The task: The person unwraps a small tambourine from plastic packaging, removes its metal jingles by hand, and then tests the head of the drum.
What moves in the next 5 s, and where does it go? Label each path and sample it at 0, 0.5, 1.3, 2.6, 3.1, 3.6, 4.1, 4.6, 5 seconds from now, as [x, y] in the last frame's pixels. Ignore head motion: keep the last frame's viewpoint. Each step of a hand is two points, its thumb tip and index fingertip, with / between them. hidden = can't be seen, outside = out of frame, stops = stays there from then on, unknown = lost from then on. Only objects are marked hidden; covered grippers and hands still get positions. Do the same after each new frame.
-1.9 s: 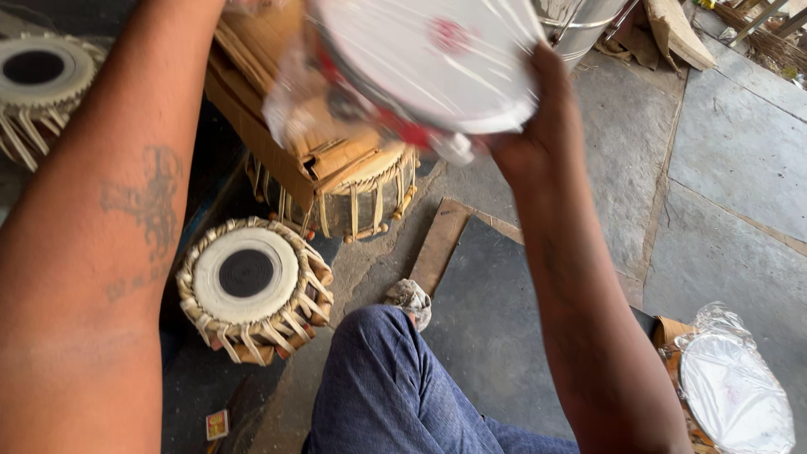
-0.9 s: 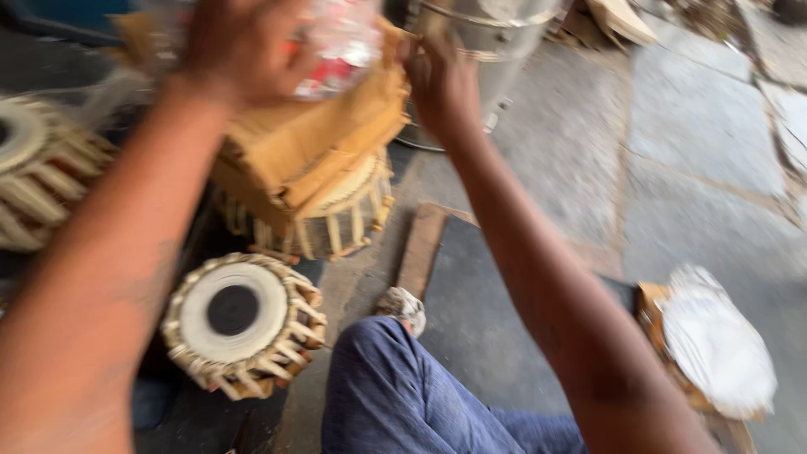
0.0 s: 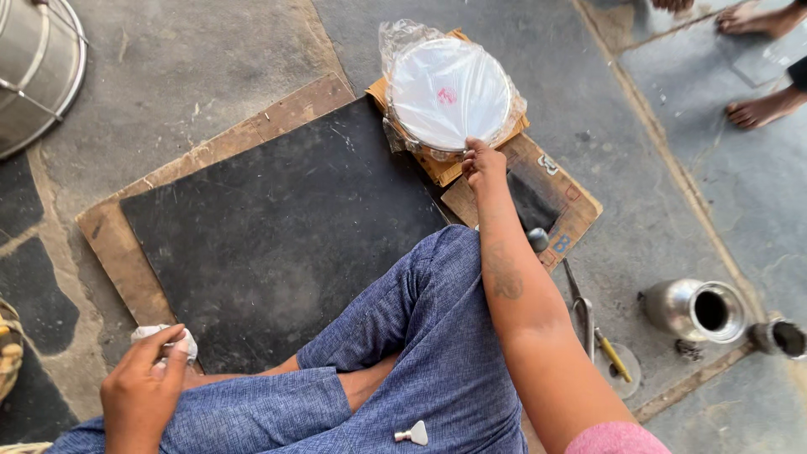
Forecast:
orange tambourine with white head: [450, 95] [455, 91] [230, 346] [270, 355] [268, 406] outside outside [402, 416] [338, 292]
clear plastic bag: [444, 86] [453, 90] [255, 298] [308, 360] [345, 363] [360, 418] [346, 432] outside outside
left hand: [185, 345]/[181, 328] [195, 343]/[193, 328] [173, 343]/[205, 301] [192, 372]/[188, 329] [201, 362]/[202, 334] [170, 379]/[189, 363] [167, 382]/[182, 384] outside outside
right hand: [466, 134]/[468, 141] [483, 121]/[481, 115] [362, 300]/[353, 286] [471, 422]/[468, 409] [399, 365]/[383, 334] [421, 410]/[403, 350] [448, 421]/[430, 327] [467, 400]/[443, 282] [436, 316]/[405, 254]

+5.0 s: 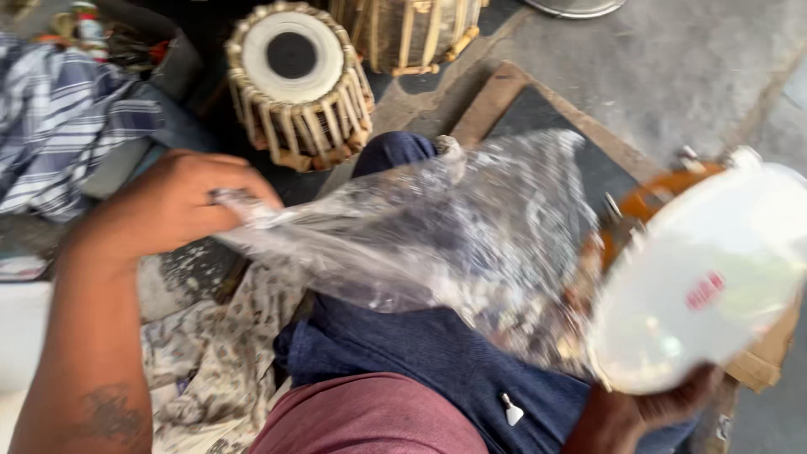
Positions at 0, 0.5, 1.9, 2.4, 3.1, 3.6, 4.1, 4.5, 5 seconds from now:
orange tambourine with white head: [696, 275] [746, 236] [611, 281] [611, 278] [637, 258] [623, 268] [611, 268] stops
clear plastic bag: [441, 240] [368, 227] hidden hidden [597, 297] stops
small metal tuning key: [511, 410] [511, 410] [511, 410] [511, 410] [511, 410] [549, 391] [598, 325] [594, 326] [590, 320]
left hand: [237, 224]/[271, 203] [244, 211]/[255, 196] [584, 245]/[579, 194] [544, 374]/[580, 296] [586, 305]/[645, 248] [577, 312]/[624, 239] [574, 312]/[611, 240] [572, 317]/[600, 239] [567, 317]/[596, 235]
right hand: [715, 360]/[710, 312] [719, 347]/[715, 309] [683, 357]/[665, 333] [700, 366]/[679, 341] [601, 342]/[606, 319] [542, 396]/[544, 389] [603, 337]/[622, 334] [593, 334]/[610, 332] [590, 328]/[611, 329]

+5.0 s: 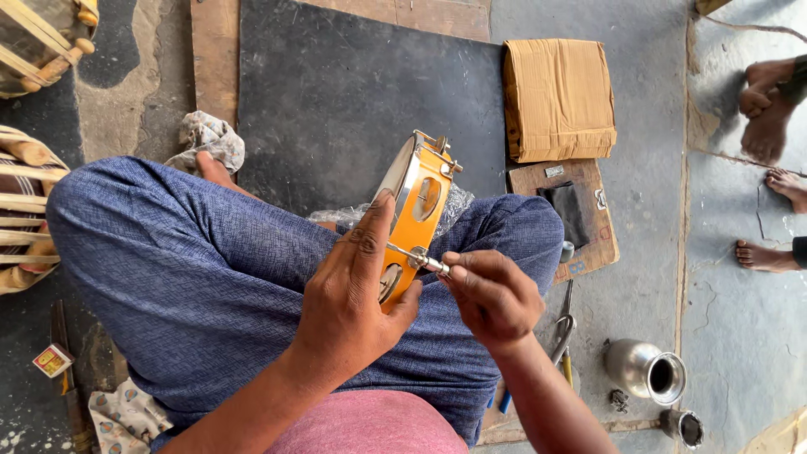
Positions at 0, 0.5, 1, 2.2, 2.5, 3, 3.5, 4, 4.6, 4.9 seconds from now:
orange tambourine with white head: [414, 214] [405, 215] [410, 214] [419, 221] [416, 238] [422, 239] [420, 239] [410, 233] [415, 235] [413, 239]
small metal tuning key: [438, 267] [435, 263] [445, 271] [443, 273] [420, 324] [477, 291] [457, 268] [448, 257] [461, 265] [448, 264]
left hand: [413, 282]/[377, 197] [411, 281]/[371, 200] [409, 278]/[372, 199] [416, 285]/[386, 211] [442, 296]/[396, 177] [420, 289]/[399, 185] [423, 293]/[393, 193] [415, 283]/[377, 187] [417, 287]/[384, 192] [418, 290]/[385, 198]
right hand: [444, 271]/[457, 269] [433, 274]/[448, 254] [435, 294]/[458, 256] [451, 273]/[457, 283] [446, 320]/[438, 349] [484, 301]/[477, 296] [457, 271]/[465, 246] [446, 264]/[456, 237] [457, 278]/[454, 268] [443, 275]/[465, 255]

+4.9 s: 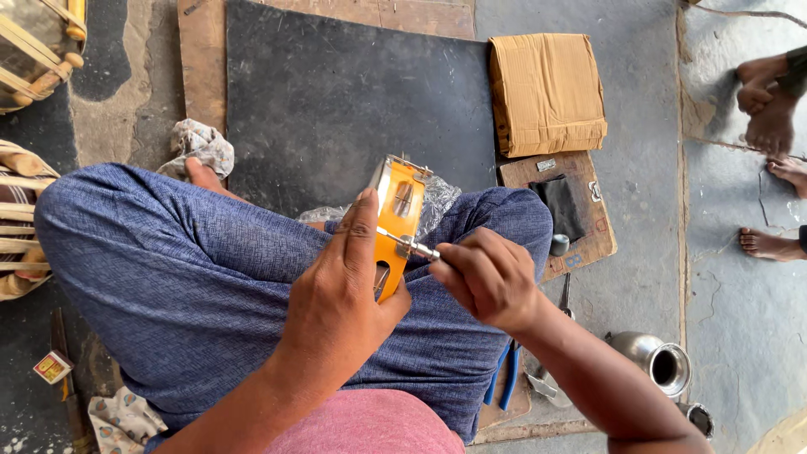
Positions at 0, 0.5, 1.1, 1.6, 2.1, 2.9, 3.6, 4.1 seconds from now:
orange tambourine with white head: [393, 230] [392, 239] [381, 214] [393, 220] [391, 216] [381, 208] [381, 211] [375, 226]
small metal tuning key: [429, 253] [404, 309] [422, 297] [430, 236] [427, 230] [427, 223] [422, 225] [404, 277]
left hand: [401, 281]/[363, 190] [388, 316]/[347, 231] [377, 260]/[351, 173] [388, 273]/[370, 187] [390, 268]/[364, 184] [379, 258]/[346, 174] [375, 266]/[345, 182] [369, 300]/[325, 231]
right hand: [425, 266]/[445, 245] [420, 310]/[422, 326] [420, 323]/[427, 318] [434, 246]/[441, 231] [426, 237]/[436, 219] [417, 244]/[440, 208] [412, 245]/[443, 204] [422, 272]/[424, 299]

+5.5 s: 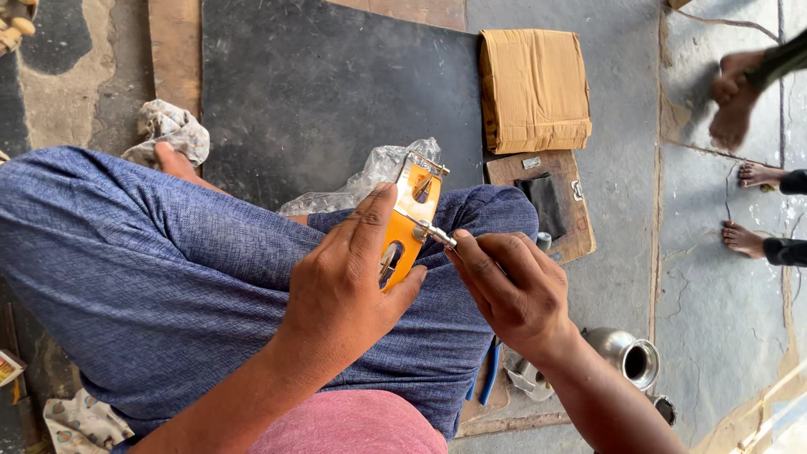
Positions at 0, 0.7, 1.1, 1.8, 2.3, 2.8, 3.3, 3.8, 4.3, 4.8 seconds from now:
orange tambourine with white head: [406, 222] [405, 226] [405, 230] [400, 239] [407, 230] [405, 233] [402, 233] [404, 235] [405, 238] [400, 231]
small metal tuning key: [444, 237] [450, 245] [439, 246] [432, 267] [388, 340] [440, 252] [435, 249] [449, 260] [444, 259] [436, 239]
left hand: [422, 274]/[385, 183] [412, 275]/[381, 192] [412, 276]/[382, 197] [403, 289]/[370, 220] [408, 271]/[382, 181] [406, 284]/[380, 194] [402, 285]/[372, 199] [401, 288]/[374, 204] [400, 291]/[376, 210] [401, 281]/[372, 201]
right hand: [450, 253]/[459, 233] [455, 250]/[453, 237] [440, 256]/[453, 234] [454, 260]/[452, 283] [401, 364]/[406, 348] [449, 266]/[456, 252] [439, 262]/[451, 252] [450, 277]/[457, 253] [456, 266]/[450, 259] [440, 248]/[457, 245]

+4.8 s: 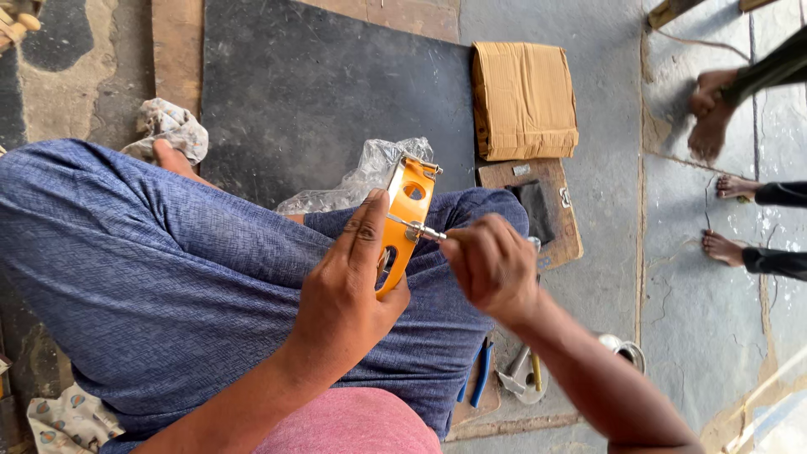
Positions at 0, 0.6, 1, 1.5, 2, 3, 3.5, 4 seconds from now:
orange tambourine with white head: [402, 224] [398, 243] [416, 225] [410, 219] [407, 222] [402, 223] stops
small metal tuning key: [435, 235] [396, 335] [399, 339] [447, 256] [438, 244] [435, 249] [439, 251] [440, 257]
left hand: [401, 274]/[376, 194] [399, 314]/[366, 230] [422, 276]/[412, 198] [409, 270]/[389, 183] [410, 274]/[387, 187] [410, 275]/[377, 191] [409, 277]/[379, 194] [409, 279]/[378, 200]
right hand: [439, 243]/[455, 241] [393, 340]/[401, 334] [404, 353]/[417, 348] [458, 272]/[463, 260] [437, 253]/[449, 236] [448, 243]/[454, 258] [438, 255]/[453, 249] [431, 278]/[454, 248]

